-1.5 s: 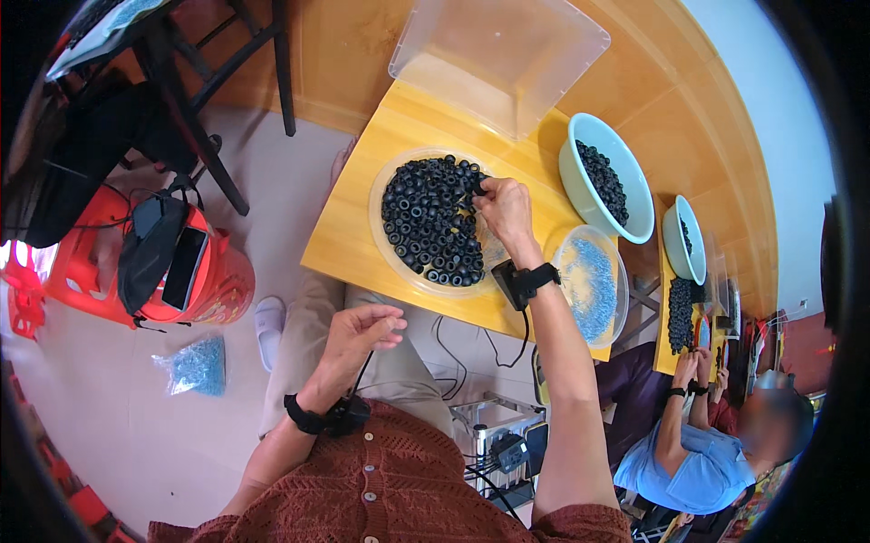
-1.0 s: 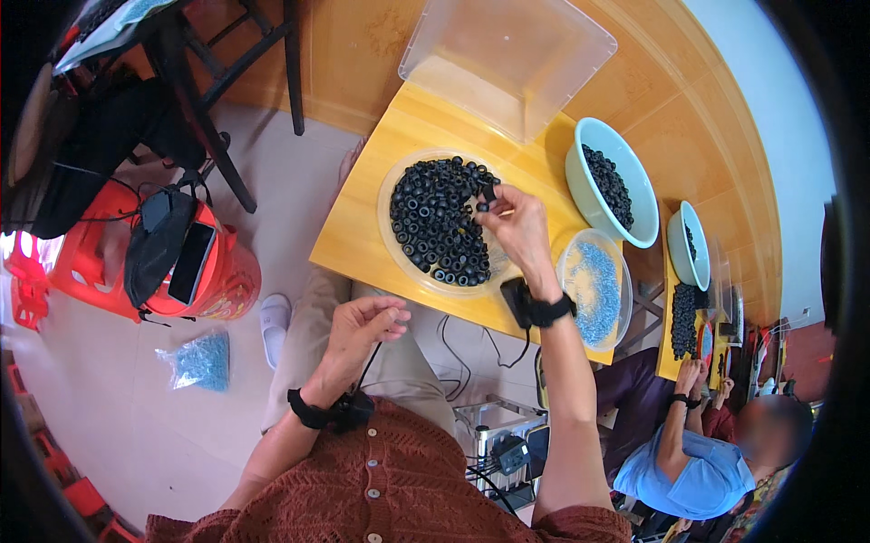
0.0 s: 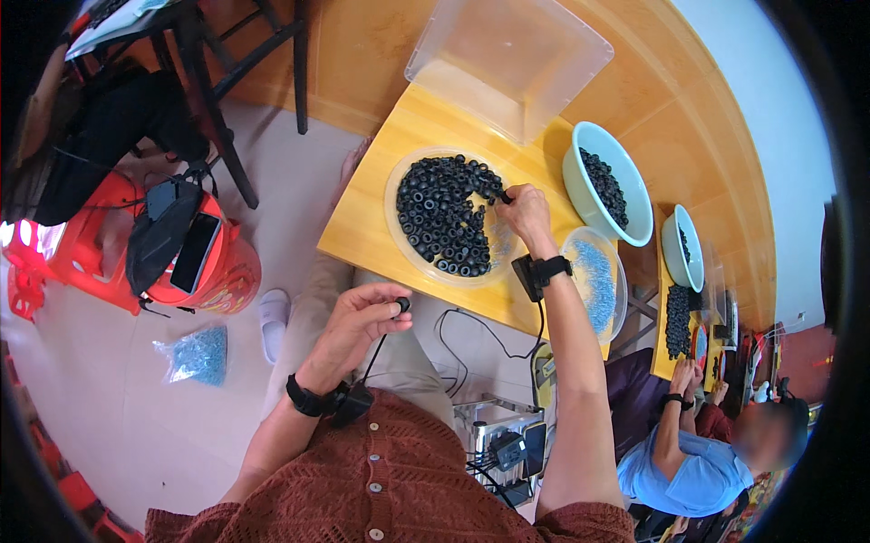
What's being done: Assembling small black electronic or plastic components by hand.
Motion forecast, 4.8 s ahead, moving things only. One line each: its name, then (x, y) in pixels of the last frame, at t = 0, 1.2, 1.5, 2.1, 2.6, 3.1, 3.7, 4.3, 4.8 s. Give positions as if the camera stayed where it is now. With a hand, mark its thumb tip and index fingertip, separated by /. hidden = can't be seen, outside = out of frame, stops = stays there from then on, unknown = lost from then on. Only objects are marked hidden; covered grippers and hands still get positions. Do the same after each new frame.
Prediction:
black plastic ring: (402, 304) (405, 302) (401, 301) (401, 301) (430, 270) (478, 220) (484, 215) (490, 211) (436, 290)
left hand: (396, 307)/(407, 293) (397, 306)/(407, 291) (394, 305)/(404, 290) (392, 305)/(402, 290) (423, 260)/(433, 259) (498, 213)/(490, 219) (503, 211)/(497, 221) (490, 206)/(500, 208) (437, 278)/(450, 278)
right hand: (504, 201)/(510, 197) (518, 212)/(518, 212) (505, 206)/(512, 203) (512, 201)/(516, 209) (511, 207)/(511, 212) (503, 213)/(500, 215) (518, 217)/(512, 215) (528, 224)/(525, 222) (470, 276)/(465, 274)

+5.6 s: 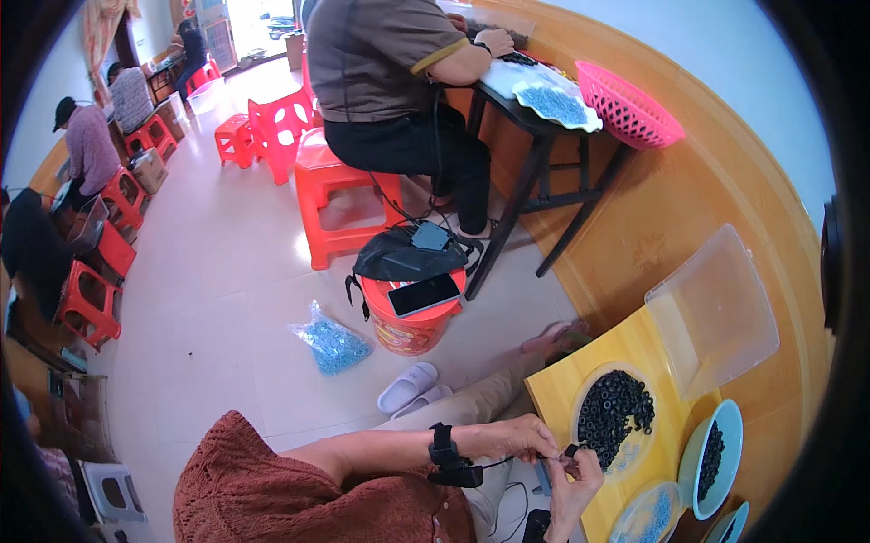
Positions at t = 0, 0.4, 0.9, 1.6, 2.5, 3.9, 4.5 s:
black plastic ring: (548, 462) (536, 464) (526, 467) (544, 452) (542, 434) hidden (552, 446)
small black cap: hidden hidden hidden hidden hidden (628, 442) (572, 452)
tiny translucent blue insert: hidden hidden hidden (550, 454) (543, 434) hidden (553, 446)
left hand: (556, 451)/(553, 461) (549, 455)/(551, 467) (536, 458)/(541, 469) (540, 451)/(552, 447) (536, 432)/(548, 427) unknown
right hand: (552, 462)/(564, 456) (561, 474)/(568, 468) (551, 479)/(553, 479) (552, 463)/(558, 456) (646, 454)/(650, 452) (633, 444)/(633, 436) (580, 452)/(579, 446)

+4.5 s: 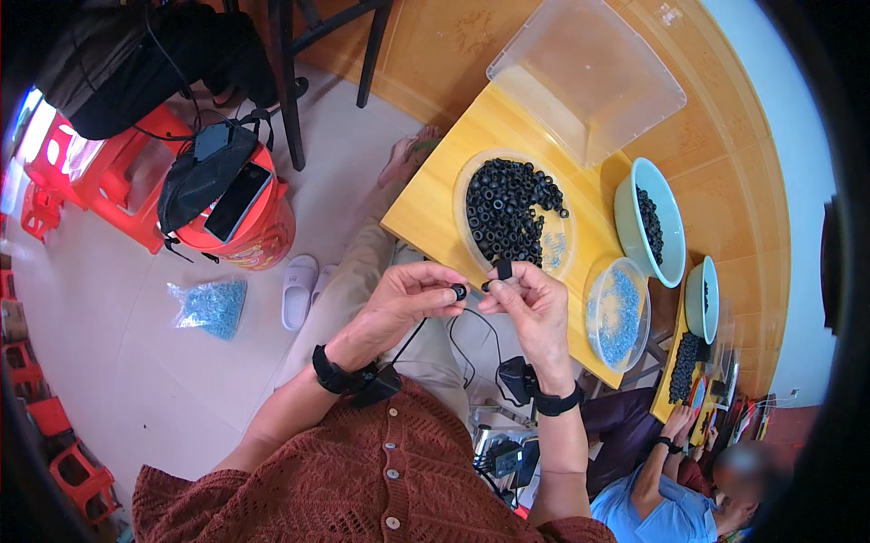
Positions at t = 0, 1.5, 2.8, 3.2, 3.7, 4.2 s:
small black cap: (487, 286) (462, 288) (475, 298) (466, 301) (464, 298) (462, 289)
right hand: (497, 283)/(491, 275) (472, 292)/(471, 276) (479, 304)/(478, 289) (479, 306)/(475, 293) (472, 302)/(473, 289) (467, 302)/(469, 280)

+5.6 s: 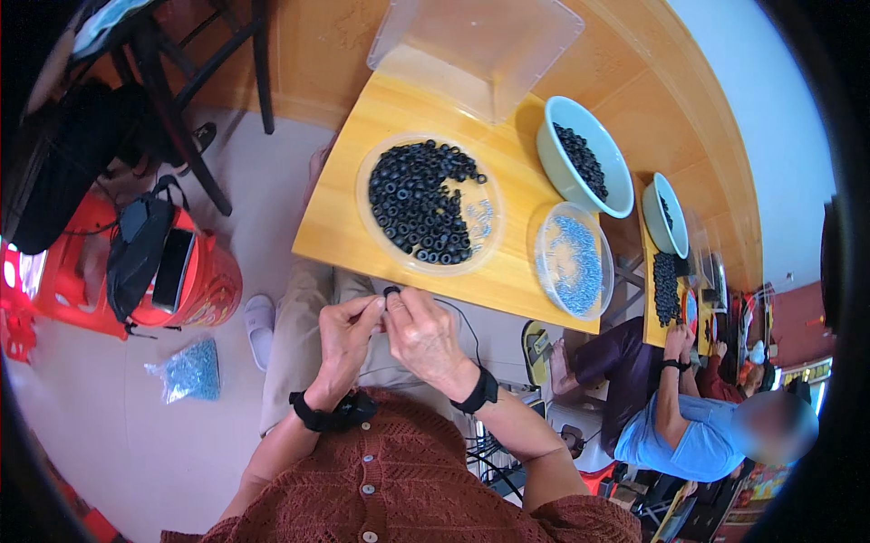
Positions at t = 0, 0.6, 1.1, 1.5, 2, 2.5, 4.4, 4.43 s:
left hand: (378, 302)/(386, 306) (371, 293)/(383, 290) (363, 299)/(373, 296) (371, 302)/(380, 299) (374, 298)/(382, 295) (409, 195)/(410, 191) (407, 297)/(413, 281) (406, 298)/(412, 283)
right hand: (392, 314)/(394, 300) (603, 162)/(620, 142) (480, 209)/(479, 198) (475, 210)/(476, 201) (489, 201)/(496, 202) (492, 219)/(499, 219) (429, 296)/(430, 286) (428, 297)/(429, 287)

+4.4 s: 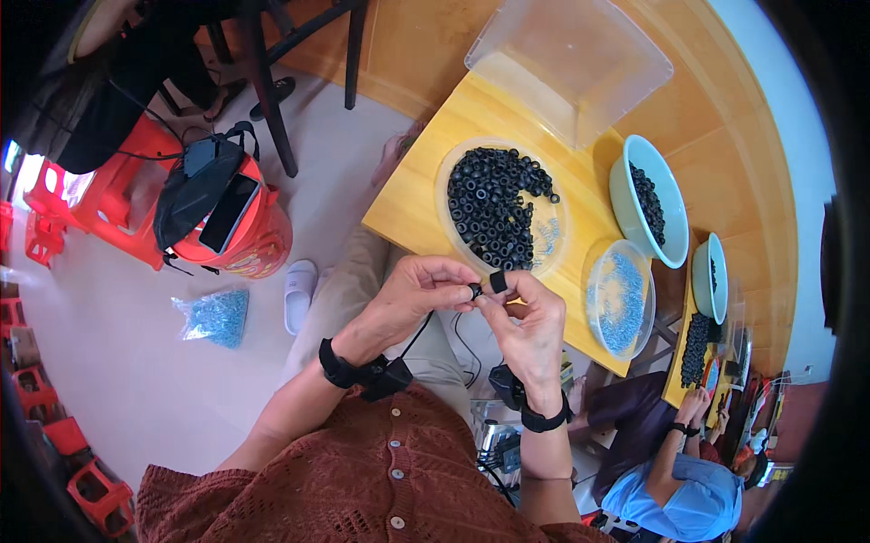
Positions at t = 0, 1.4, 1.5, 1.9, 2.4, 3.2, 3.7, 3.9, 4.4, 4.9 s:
black plastic ring: (474, 291) (449, 286) (452, 287) (451, 284) (445, 280) (449, 283) (454, 273) (450, 272) (447, 267) (455, 275)
small black cap: hidden hidden hidden (541, 205) (532, 233) (454, 284) (460, 273) (456, 272) (452, 264) hidden
tiny translucent blue insert: (477, 293) (451, 286) (453, 287) (453, 284) (447, 280) hidden hidden hidden hidden hidden
left hand: (466, 293)/(475, 280) (437, 287)/(448, 273) (439, 288)/(451, 274) (440, 285)/(452, 273) (431, 279)/(444, 268) (441, 288)/(450, 272) (450, 279)/(451, 269) (447, 277)/(449, 267) (442, 274)/(442, 263) (448, 275)/(455, 267)
right hand: (487, 297)/(491, 288) (523, 196)/(528, 183) (530, 195)/(532, 186) (547, 202)/(540, 194) (541, 233)/(535, 222) (468, 284)/(466, 273) (466, 281)/(467, 262) (457, 286)/(463, 258) (448, 281)/(460, 254) (457, 285)/(466, 264)

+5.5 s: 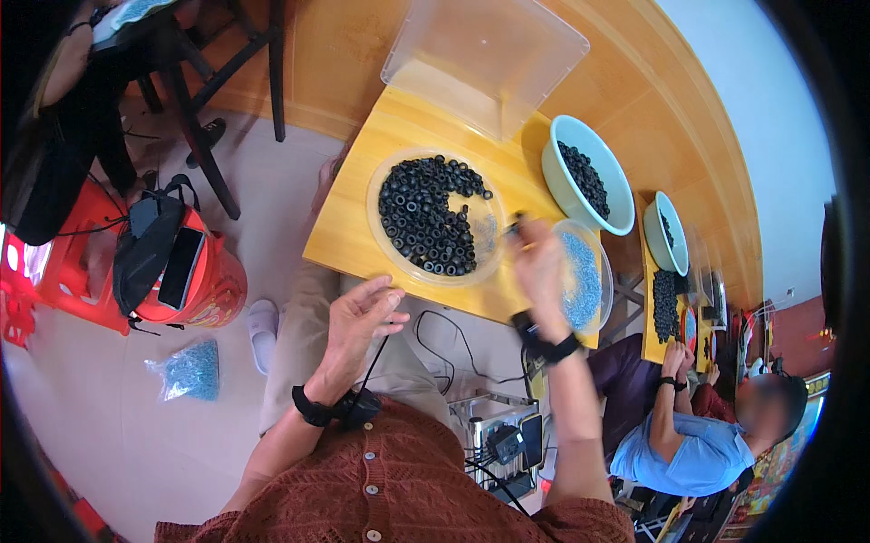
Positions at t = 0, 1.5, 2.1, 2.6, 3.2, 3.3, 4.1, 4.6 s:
left hand: (392, 296)/(388, 280) (404, 317)/(408, 307) (397, 318)/(400, 306) (395, 314)/(400, 303) (393, 301)/(401, 296) (394, 302)/(401, 298) (395, 314)/(402, 315) (387, 306)/(402, 308)
right hand: (512, 239)/(519, 232) (416, 325)/(405, 299) (482, 209)/(487, 198) (489, 201)/(486, 200) (415, 286)/(412, 274) (412, 291)/(410, 280) (409, 321)/(408, 304) (414, 309)/(414, 297)

